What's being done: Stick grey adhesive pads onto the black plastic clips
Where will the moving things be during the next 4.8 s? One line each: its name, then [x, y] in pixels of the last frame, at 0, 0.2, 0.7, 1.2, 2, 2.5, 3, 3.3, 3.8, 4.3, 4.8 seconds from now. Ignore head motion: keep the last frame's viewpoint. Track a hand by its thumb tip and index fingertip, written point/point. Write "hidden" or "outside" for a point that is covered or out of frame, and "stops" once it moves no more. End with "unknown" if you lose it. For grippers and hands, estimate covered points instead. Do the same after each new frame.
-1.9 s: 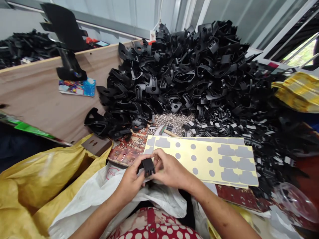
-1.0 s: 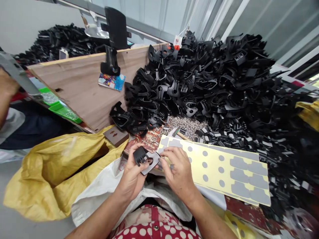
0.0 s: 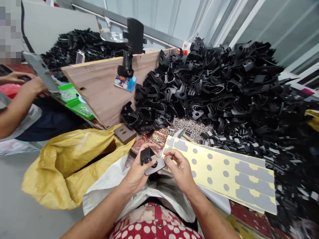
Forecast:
black plastic clip: [147, 157] [154, 152] [156, 156] [158, 157] [159, 170] hidden hidden hidden hidden hidden hidden
grey adhesive pad: [156, 165] [157, 164] [158, 166] [163, 163] hidden hidden hidden hidden hidden hidden hidden
black plastic clip: hidden hidden hidden hidden hidden hidden hidden hidden [179, 151] [179, 168] [173, 152]
grey adhesive pad: hidden hidden hidden hidden hidden hidden hidden hidden hidden [180, 146] [184, 160]
yellow backing sheet with grey dots: [222, 173] [222, 173] [222, 173] [222, 173] [198, 183] [224, 172] [226, 169] [223, 169] [234, 174] stops
left hand: [158, 160]/[152, 146] [150, 163]/[156, 144] [155, 153]/[159, 147] [159, 155]/[159, 146] [161, 174]/[165, 158] [183, 168]/[188, 159] [183, 164]/[183, 152] [180, 163]/[183, 155] [169, 150]/[180, 137] [178, 170]/[186, 164] [174, 150]/[174, 140]
right hand: [166, 158]/[164, 157] [165, 157]/[167, 160] [168, 160]/[166, 160] [165, 167]/[163, 154] [193, 182]/[204, 168] [192, 150]/[184, 142] [169, 136]/[165, 134] [156, 128]/[150, 123] [188, 151]/[185, 141] [188, 150]/[184, 146] [193, 158]/[195, 152]

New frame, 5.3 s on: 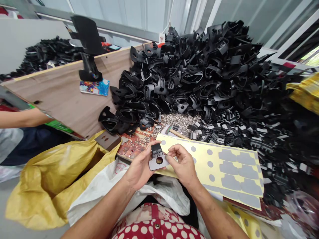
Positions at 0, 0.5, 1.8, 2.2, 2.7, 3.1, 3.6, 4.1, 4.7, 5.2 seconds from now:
black plastic clip: hidden hidden hidden hidden hidden hidden hidden [176, 143] [174, 146] [178, 150]
grey adhesive pad: hidden hidden hidden hidden hidden hidden hidden hidden [173, 175] [179, 161]
yellow backing sheet with grey dots: [209, 165] [209, 165] [160, 153] [149, 152] [140, 149] [142, 151] [145, 151] [152, 155] stops
left hand: [152, 146]/[159, 140] [162, 159]/[157, 147] [167, 150]/[171, 142] [174, 152]/[177, 143] [170, 153]/[174, 140] [169, 152]/[173, 141] [170, 153]/[174, 141] [176, 140]/[175, 133] [179, 146]/[175, 138] [176, 145]/[179, 144]
right hand: [168, 156]/[169, 152] [166, 163]/[164, 156] [172, 159]/[167, 155] [175, 162]/[171, 159] [155, 110]/[156, 106] [189, 122]/[185, 121] [162, 118]/[160, 114] [181, 148]/[181, 142] [188, 186]/[183, 181] [188, 158]/[189, 155]

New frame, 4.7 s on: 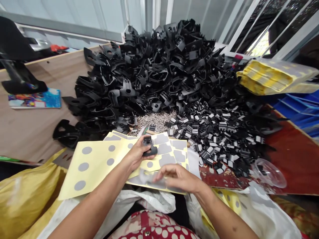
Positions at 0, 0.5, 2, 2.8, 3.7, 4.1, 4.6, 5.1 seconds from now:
black plastic clip: [149, 146] [151, 150] [149, 152] [123, 197] hidden hidden hidden hidden
grey adhesive pad: [147, 177] [152, 161] [150, 163] hidden hidden hidden hidden hidden
black plastic clip: hidden hidden hidden hidden [145, 171] [138, 146] [141, 149] [141, 150]
grey adhesive pad: hidden hidden hidden hidden hidden [149, 155] [148, 158] [143, 159]
left hand: [154, 146]/[151, 137] [147, 145]/[152, 143] [153, 156]/[150, 145] [120, 204]/[131, 189] [144, 164]/[150, 150] [140, 146]/[136, 136] [140, 144]/[143, 139] [137, 144]/[144, 142]
right hand: [163, 184]/[157, 180] [162, 155]/[163, 152] [160, 159]/[159, 156] [139, 132]/[138, 135] [154, 164]/[146, 165] [160, 159]/[154, 160] [158, 155]/[158, 148] [153, 155]/[153, 151]

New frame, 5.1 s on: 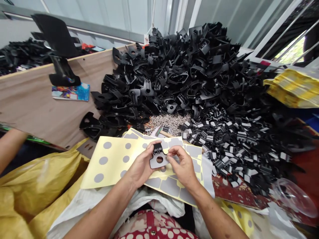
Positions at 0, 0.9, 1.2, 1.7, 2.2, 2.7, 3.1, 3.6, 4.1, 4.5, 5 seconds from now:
black plastic clip: [158, 151] [154, 173] [135, 194] hidden hidden hidden hidden hidden hidden hidden hidden
black plastic clip: hidden hidden hidden [158, 124] [158, 154] [149, 146] [156, 150] [155, 151] [149, 156] [153, 179] hidden
grey adhesive pad: hidden hidden hidden hidden [168, 149] [165, 159] [158, 160] [157, 162] [152, 167] hidden hidden
left hand: [154, 145]/[160, 143] [154, 171]/[158, 162] [132, 193]/[147, 187] [143, 179]/[148, 173] [162, 154]/[159, 143] [153, 146]/[148, 139] [152, 145]/[157, 142] [151, 147]/[156, 143] [157, 158]/[151, 149] [147, 183]/[156, 170] [124, 206]/[140, 185]
right hand: [168, 157]/[169, 153] [159, 173]/[159, 155] [154, 140]/[148, 139] [163, 119]/[157, 114] [175, 152]/[168, 146] [178, 160]/[176, 156] [167, 156]/[167, 150] [166, 156]/[165, 153] [160, 163]/[158, 156] [160, 167]/[156, 163] [136, 114]/[132, 116]

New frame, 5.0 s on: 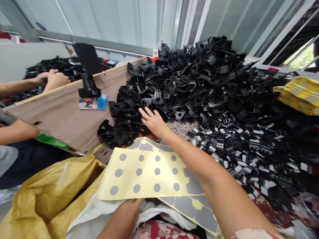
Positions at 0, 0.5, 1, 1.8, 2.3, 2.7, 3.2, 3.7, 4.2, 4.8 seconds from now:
black plastic clip: hidden [191, 143] [197, 157] [202, 166] [199, 165] [199, 165] [199, 166] [126, 183] hidden hidden
grey adhesive pad: hidden hidden [194, 183] [203, 179] [199, 177] [199, 177] [198, 178] [136, 187] hidden hidden
left hand: [136, 214]/[150, 193] [153, 192]/[150, 198] [204, 162]/[198, 153] [200, 160]/[202, 159] [196, 159]/[199, 158] [196, 159]/[200, 158] [206, 175]/[200, 159] [136, 186]/[131, 165] [139, 203]/[150, 200] [160, 180]/[159, 168]
right hand: [147, 122]/[144, 124] [188, 146]/[188, 150] [207, 187]/[202, 185] [213, 175]/[214, 174] [209, 174]/[211, 174] [209, 175]/[210, 175] [209, 178]/[208, 176] [162, 200]/[159, 203] [166, 233]/[167, 234] [162, 127]/[158, 123]

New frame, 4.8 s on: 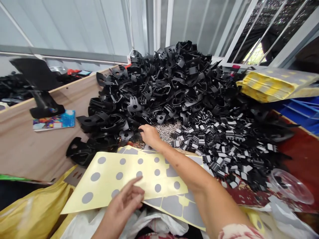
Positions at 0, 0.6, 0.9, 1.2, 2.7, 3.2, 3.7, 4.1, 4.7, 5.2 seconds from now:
black plastic clip: [139, 135] [178, 154] [175, 154] [176, 155] [169, 171] hidden hidden hidden hidden hidden
grey adhesive pad: hidden hidden [173, 172] [187, 172] [174, 182] hidden hidden hidden hidden hidden
black plastic clip: hidden [161, 118] [161, 118] [161, 118] [161, 118] [161, 118] [164, 116] [168, 175] [174, 184] [153, 170]
grey adhesive pad: hidden hidden hidden hidden hidden [172, 159] [172, 159] [172, 159] [169, 167] [165, 176]
left hand: [139, 191]/[140, 178] [183, 157]/[177, 146] [180, 155]/[174, 145] [180, 153]/[176, 146] [175, 175]/[168, 163] unknown
right hand: [142, 133]/[137, 130] [184, 174]/[181, 175] [181, 185]/[178, 186] [194, 173]/[192, 172] [178, 178]/[178, 167] [164, 132]/[161, 133] [162, 126]/[161, 129] [182, 165]/[175, 163] [177, 162]/[170, 154] [176, 171]/[175, 159]

